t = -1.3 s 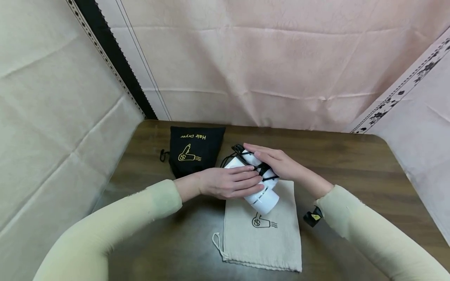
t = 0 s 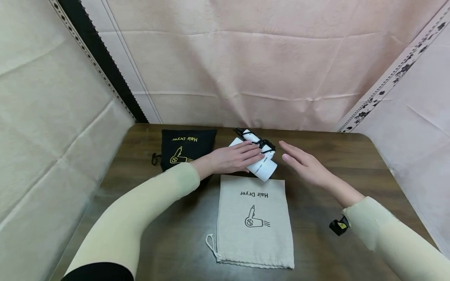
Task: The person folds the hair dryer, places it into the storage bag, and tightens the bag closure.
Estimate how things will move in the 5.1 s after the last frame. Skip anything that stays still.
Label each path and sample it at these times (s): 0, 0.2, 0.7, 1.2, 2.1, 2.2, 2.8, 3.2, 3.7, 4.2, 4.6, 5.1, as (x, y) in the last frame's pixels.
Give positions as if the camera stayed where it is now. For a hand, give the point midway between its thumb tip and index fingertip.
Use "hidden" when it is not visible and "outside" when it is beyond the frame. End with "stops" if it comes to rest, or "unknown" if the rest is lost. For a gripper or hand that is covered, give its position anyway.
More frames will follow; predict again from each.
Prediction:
white folding hair dryer with black cord: (254, 155) (255, 154) (255, 155) (257, 155) (250, 155) (250, 155) (250, 155) (258, 154) (270, 153) (280, 153) (287, 155) (294, 158)
beige drawstring hair dryer bag: (254, 220) (254, 220) (254, 220) (254, 220) (254, 220) (254, 220) (254, 220) (254, 220) (255, 208) (254, 190) (252, 176) (253, 170)
left hand: (254, 163) (255, 162) (254, 161) (245, 156) (254, 212) (255, 215) (257, 224) (257, 223) (256, 209) (255, 191) (253, 177) (259, 178)
right hand: (280, 149) (282, 153) (279, 157) (268, 159) (246, 163) (246, 163) (247, 161) (253, 160) (266, 161) (276, 161) (283, 163) (290, 167)

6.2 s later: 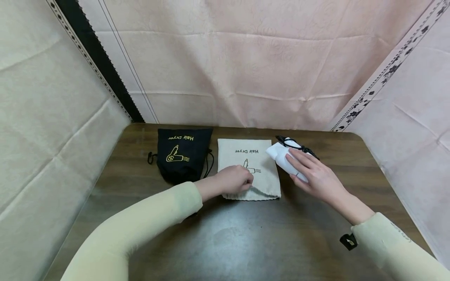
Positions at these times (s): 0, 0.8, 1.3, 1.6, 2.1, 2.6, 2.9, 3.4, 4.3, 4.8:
white folding hair dryer with black cord: (291, 159) (283, 172) (275, 194) (272, 198) (275, 191) (274, 185) (271, 184) (268, 184) stops
left hand: (247, 187) (252, 161) (253, 160) (255, 163) (256, 173) (263, 173) (264, 172) (265, 170) (263, 171) (261, 167)
right hand: (287, 165) (279, 184) (274, 211) (269, 215) (272, 203) (267, 195) (263, 193) (261, 197) (271, 206) (268, 200)

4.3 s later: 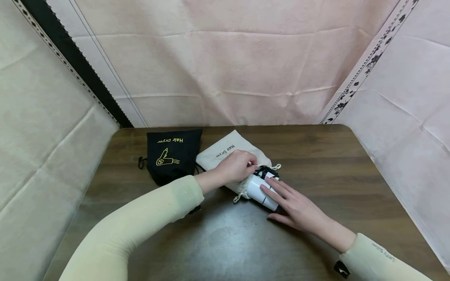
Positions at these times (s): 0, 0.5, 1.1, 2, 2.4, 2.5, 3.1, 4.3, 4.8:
white folding hair dryer with black cord: (262, 186) (260, 185) (256, 181) (249, 181) stops
left hand: (254, 168) (252, 164) (252, 163) (253, 161) (253, 162) (253, 161) (254, 159) (263, 158) (266, 156)
right hand: (264, 202) (260, 197) (256, 196) (246, 198) (245, 199) (245, 201) (248, 195) (247, 198) (246, 199)

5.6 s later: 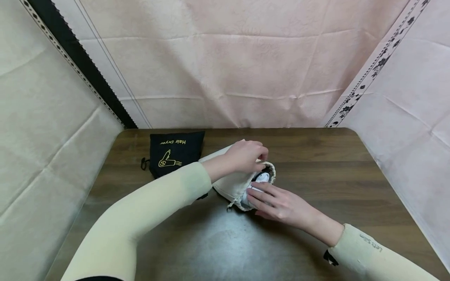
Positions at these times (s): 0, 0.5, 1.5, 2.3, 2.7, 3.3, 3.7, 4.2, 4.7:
white folding hair dryer with black cord: (252, 185) (252, 182) (248, 180) (244, 174) (241, 173) (241, 173) (241, 173) (241, 173) (238, 169)
beige drawstring hair dryer bag: (237, 172) (236, 168) (235, 166) (235, 165) (235, 165) (235, 165) (235, 165) (236, 165) (235, 161)
left hand: (262, 165) (253, 167) (245, 175) (247, 181) (226, 195) (227, 202) (223, 201) (221, 194) (213, 174)
right hand: (250, 202) (250, 196) (251, 192) (254, 177) (269, 176) (271, 178) (273, 180) (277, 182) (280, 171)

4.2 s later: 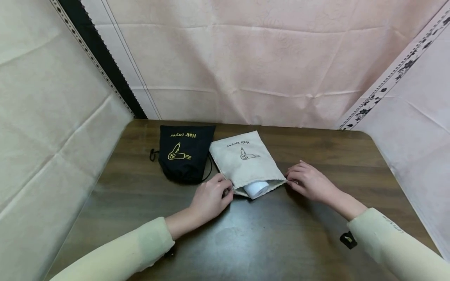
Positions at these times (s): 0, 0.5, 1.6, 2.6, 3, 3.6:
white folding hair dryer with black cord: (250, 172) (248, 167) (246, 158) hidden hidden hidden
left hand: (230, 191) (223, 170) (212, 157) (177, 171) (175, 160) (190, 154)
right hand: (287, 183) (291, 172) (295, 148) (321, 173) (322, 173) (306, 167)

